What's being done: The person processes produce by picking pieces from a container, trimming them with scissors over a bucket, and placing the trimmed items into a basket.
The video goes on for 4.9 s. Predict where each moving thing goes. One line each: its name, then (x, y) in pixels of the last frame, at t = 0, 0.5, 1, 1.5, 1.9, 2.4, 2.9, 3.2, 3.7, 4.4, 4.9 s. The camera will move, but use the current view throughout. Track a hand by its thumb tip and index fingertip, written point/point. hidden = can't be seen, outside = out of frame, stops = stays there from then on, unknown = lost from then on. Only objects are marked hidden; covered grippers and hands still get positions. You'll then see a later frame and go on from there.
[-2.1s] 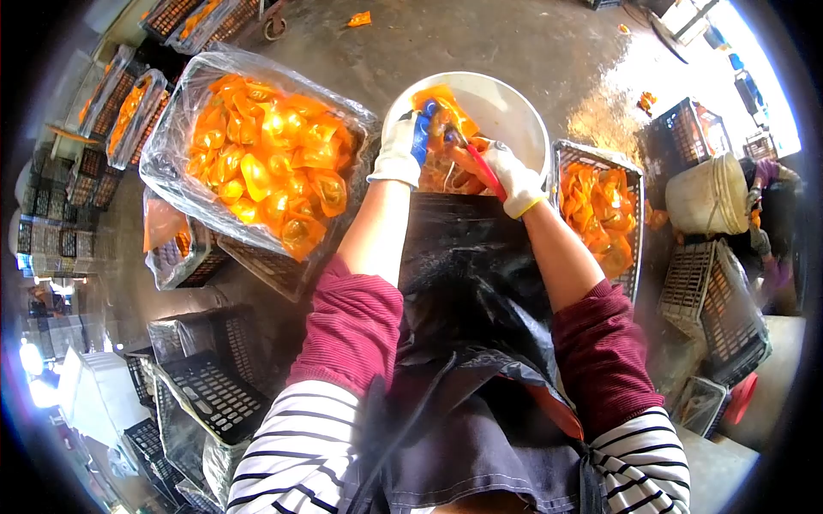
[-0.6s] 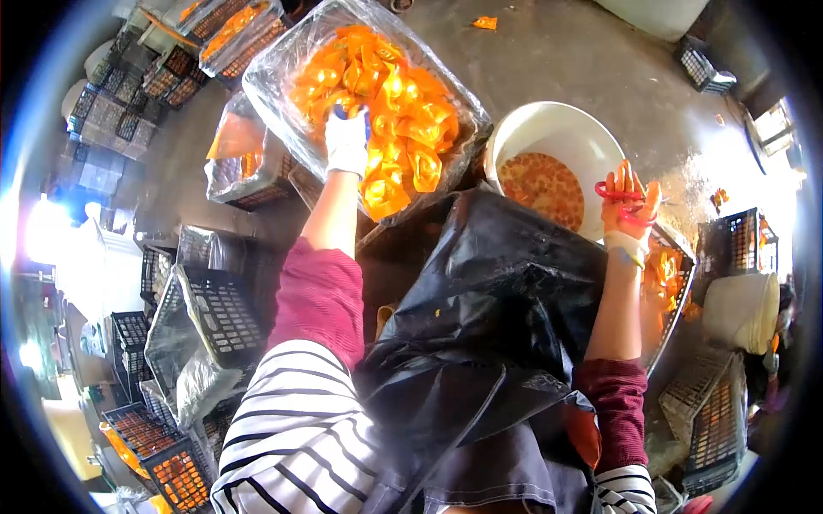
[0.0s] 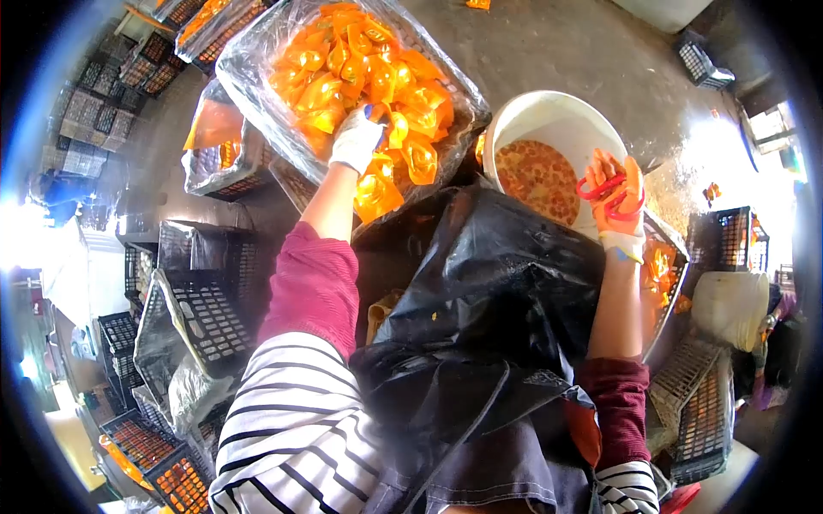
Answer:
red-handled scissors: (610, 188) (583, 198) (579, 192) (574, 187) (615, 198) (654, 284) (650, 305) (660, 318) (656, 323) (657, 315) (668, 204)
orange plastic packet: (381, 118) (384, 64) (558, 123) (561, 112) (616, 126) (668, 234) (670, 267) (660, 268) (663, 278) (678, 275) (672, 152)
left hand: (383, 120)/(372, 110) (400, 52)/(411, 59) (540, 96)/(547, 101) (551, 109)/(553, 113) (600, 139)/(589, 133) (659, 235)/(653, 229) (676, 257)/(667, 259) (666, 270)/(654, 258) (667, 274)/(661, 271) (677, 278)/(671, 281) (670, 146)/(666, 156)
right hand: (633, 164)/(612, 154) (576, 168)/(563, 160) (570, 187)/(567, 181) (563, 178)/(561, 173) (611, 191)/(605, 188) (653, 280)/(641, 279) (654, 294)/(634, 297) (666, 307)/(648, 302) (663, 312)/(646, 311) (659, 309)/(662, 298) (673, 203)/(674, 200)

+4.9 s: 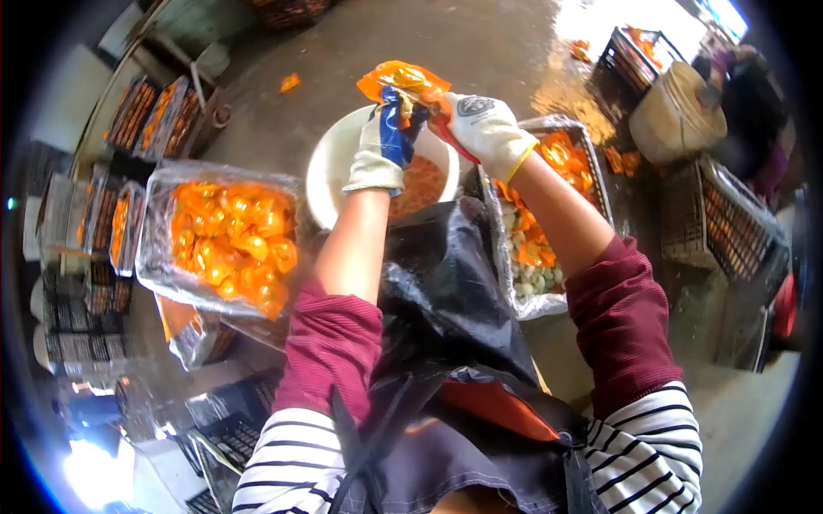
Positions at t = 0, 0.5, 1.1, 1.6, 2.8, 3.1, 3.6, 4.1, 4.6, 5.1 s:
red-handled scissors: (440, 123) (376, 144) (366, 157) (479, 173) (472, 165) (396, 177) (367, 188) (375, 173) (378, 176) (382, 175)
orange plastic packet: (403, 85) (328, 114) (322, 119) (434, 104) hidden hidden hidden hidden hidden hidden
orange plastic packet: hidden hidden hidden hidden (253, 195) (309, 183) (293, 173) (327, 148) (340, 144) (339, 147)
left hand: (388, 86)/(407, 91) (323, 117)/(327, 122) (318, 116)/(323, 120) (296, 158)/(296, 143) (260, 193)/(253, 188) (310, 183)/(299, 173) (269, 158)/(289, 151) (313, 146)/(322, 136) (331, 160)/(327, 144) (330, 154)/(326, 144)
right hand: (438, 119)/(447, 113) (356, 151)/(348, 153) (347, 155)/(333, 159) (457, 145)/(439, 148) (457, 163)/(454, 145) (385, 169)/(378, 160) (350, 199)/(348, 187) (362, 178)/(365, 177) (367, 176)/(375, 170) (370, 178)/(377, 172)

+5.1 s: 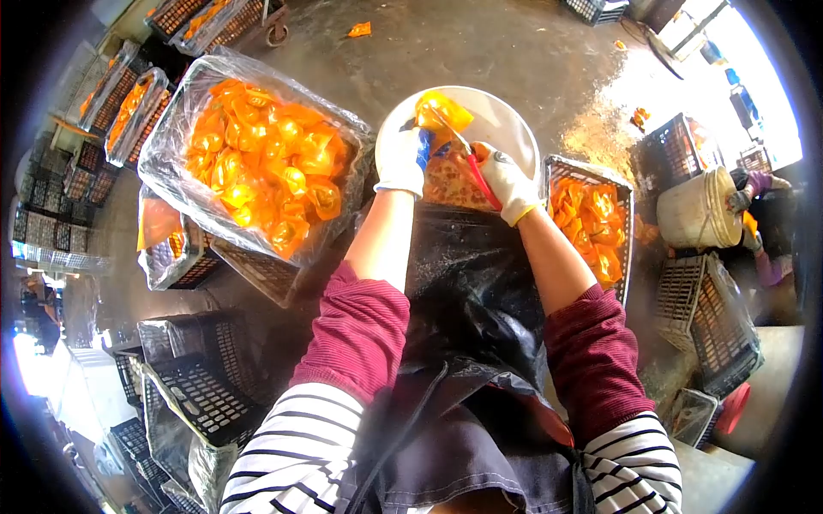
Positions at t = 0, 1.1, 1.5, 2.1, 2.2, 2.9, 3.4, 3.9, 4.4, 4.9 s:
red-handled scissors: (473, 161) (479, 162) (478, 163) (481, 158) (477, 159) (491, 161) (543, 156) (506, 156) (488, 181) (470, 178)
orange plastic packet: (442, 114) (451, 120) (453, 127) (448, 116) (445, 117) (458, 111) hidden hidden hidden hidden
orange plastic packet: hidden hidden hidden hidden hidden hidden hidden (280, 210) (310, 135) (421, 132)
left hand: (433, 118)/(425, 105) (431, 134)/(435, 134) (421, 143)/(423, 138) (445, 112)/(444, 107) (444, 110)/(444, 107) (438, 113)/(438, 111) (308, 228)/(282, 197) (287, 217)/(278, 200) (307, 123)/(323, 119) (395, 107)/(413, 107)
right hand: (463, 159)/(466, 155) (465, 160)/(469, 155) (474, 154)/(472, 156) (471, 160)/(462, 153) (469, 159)/(459, 152) (482, 148)/(474, 145) (570, 133)/(539, 123) (523, 123)/(500, 123) (482, 143)/(469, 142) (454, 180)/(454, 169)

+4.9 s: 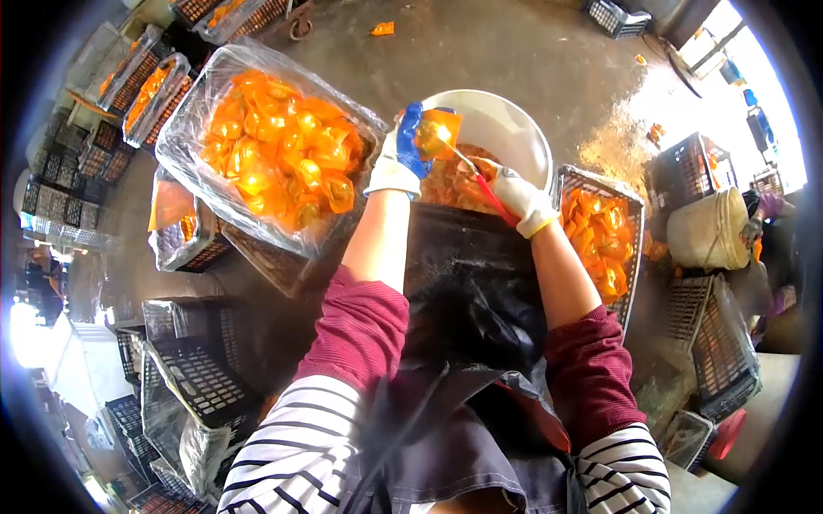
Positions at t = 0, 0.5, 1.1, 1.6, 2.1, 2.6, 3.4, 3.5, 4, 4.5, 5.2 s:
red-handled scissors: (482, 181) (489, 169) (488, 168) (485, 167) (483, 169) (484, 172) (484, 169) (483, 169) (482, 168) (513, 158) (532, 162)
orange plastic packet: (437, 134) (441, 112) (443, 110) (453, 114) (452, 116) (451, 122) (457, 119) (457, 118) (458, 121) (495, 96) hidden
left hand: (413, 107)/(430, 108) (416, 109)/(430, 109) (430, 110)/(438, 109) (446, 122)/(442, 111) (457, 125)/(450, 108) (462, 132)/(449, 116) (448, 119)/(444, 113) (449, 120)/(444, 116) (450, 135)/(438, 111) (450, 120)/(451, 113) (333, 154)/(309, 159)
right hand: (466, 182)/(468, 172) (475, 170)/(473, 162) (472, 166)/(470, 161) (474, 166)/(469, 160) (470, 169)/(474, 162) (472, 174)/(476, 164) (472, 171)/(468, 166) (470, 170)/(468, 165) (481, 167)/(484, 161) (503, 143)/(502, 132) (555, 135)/(528, 129)

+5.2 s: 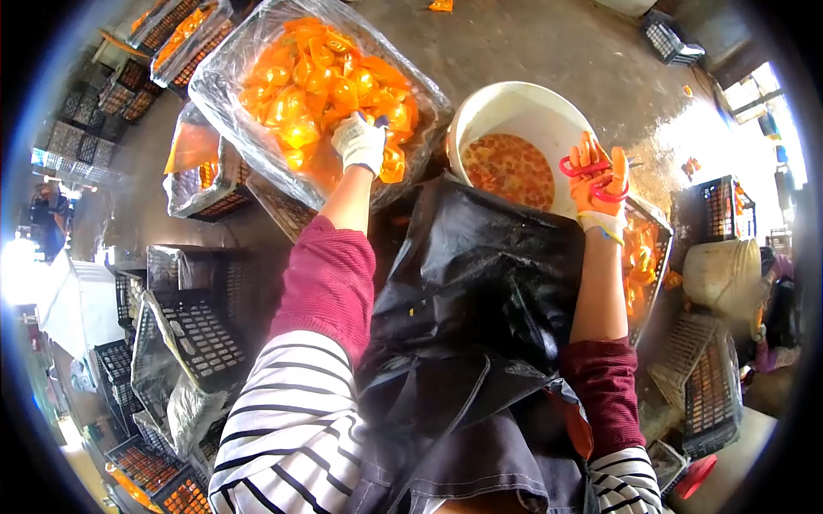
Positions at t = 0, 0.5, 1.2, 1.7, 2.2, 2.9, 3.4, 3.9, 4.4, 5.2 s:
red-handled scissors: (594, 173) (588, 174) (595, 165) (556, 177) (551, 182) (553, 169) (553, 171) (546, 173) (556, 166) (669, 283)
orange plastic packet: (369, 117) (368, 116) (426, 73) (468, 88) (507, 118) (522, 113) (523, 124) (523, 134) (519, 121) (660, 223)
left hand: (387, 120)/(359, 121) (352, 102)/(369, 91) (457, 99)/(439, 87) (448, 63)/(468, 68) (505, 91)/(507, 95) (507, 128)/(504, 116) (513, 136)/(511, 135) (513, 152)/(506, 146) (503, 125)/(498, 114) (668, 215)/(647, 213)
right hand: (621, 153)/(596, 140) (608, 151)/(587, 144) (607, 161)/(585, 140) (546, 159)/(539, 148) (536, 181)/(533, 172) (543, 162)/(539, 161) (539, 168)/(537, 166) (539, 167)/(536, 168) (545, 164)/(535, 166) (661, 289)/(655, 269)

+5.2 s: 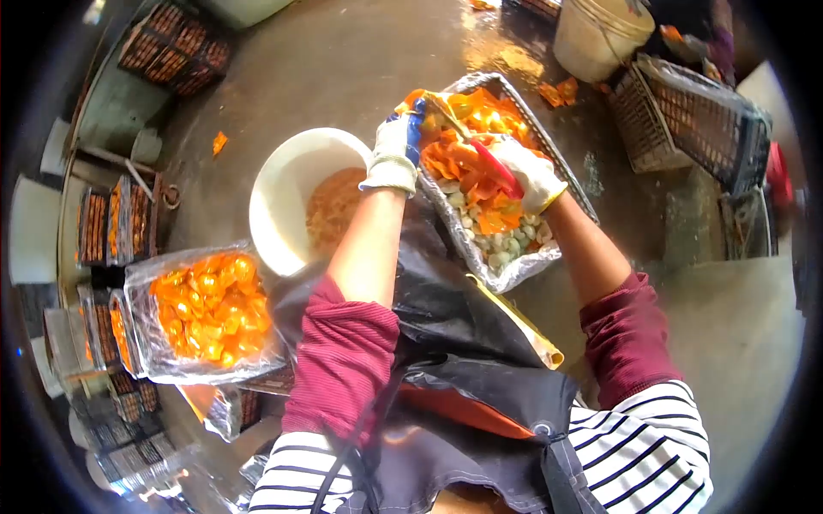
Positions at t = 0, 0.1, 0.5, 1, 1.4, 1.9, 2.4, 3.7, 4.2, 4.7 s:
red-handled scissors: (480, 148) (497, 154) (503, 172) (543, 146) (522, 151) (478, 175) (482, 181) (492, 181) (500, 183) (525, 160)
orange plastic packet: (431, 111) (452, 119) (454, 143) (467, 125) (466, 112) (440, 130) (443, 135) (469, 133) (465, 140) (454, 119)
round orange yolk: hidden hidden hidden hidden hidden hidden hidden (447, 135) (305, 143) hidden
left hand: (419, 101)/(417, 119) (444, 109)/(440, 118) (452, 125)/(454, 128) (443, 126)/(439, 111) (435, 115)/(455, 112) (435, 129)/(444, 133) (437, 130)/(441, 136) (437, 131)/(449, 124) (298, 128)/(308, 107) (421, 138)/(409, 110)
right hand: (470, 169)/(456, 156) (488, 169)/(478, 167) (492, 174)/(493, 200) (529, 152)/(518, 169) (504, 145)/(490, 158) (463, 170)/(459, 183) (467, 176)/(463, 187) (484, 176)/(469, 183) (484, 177)/(477, 185) (505, 176)/(486, 172)

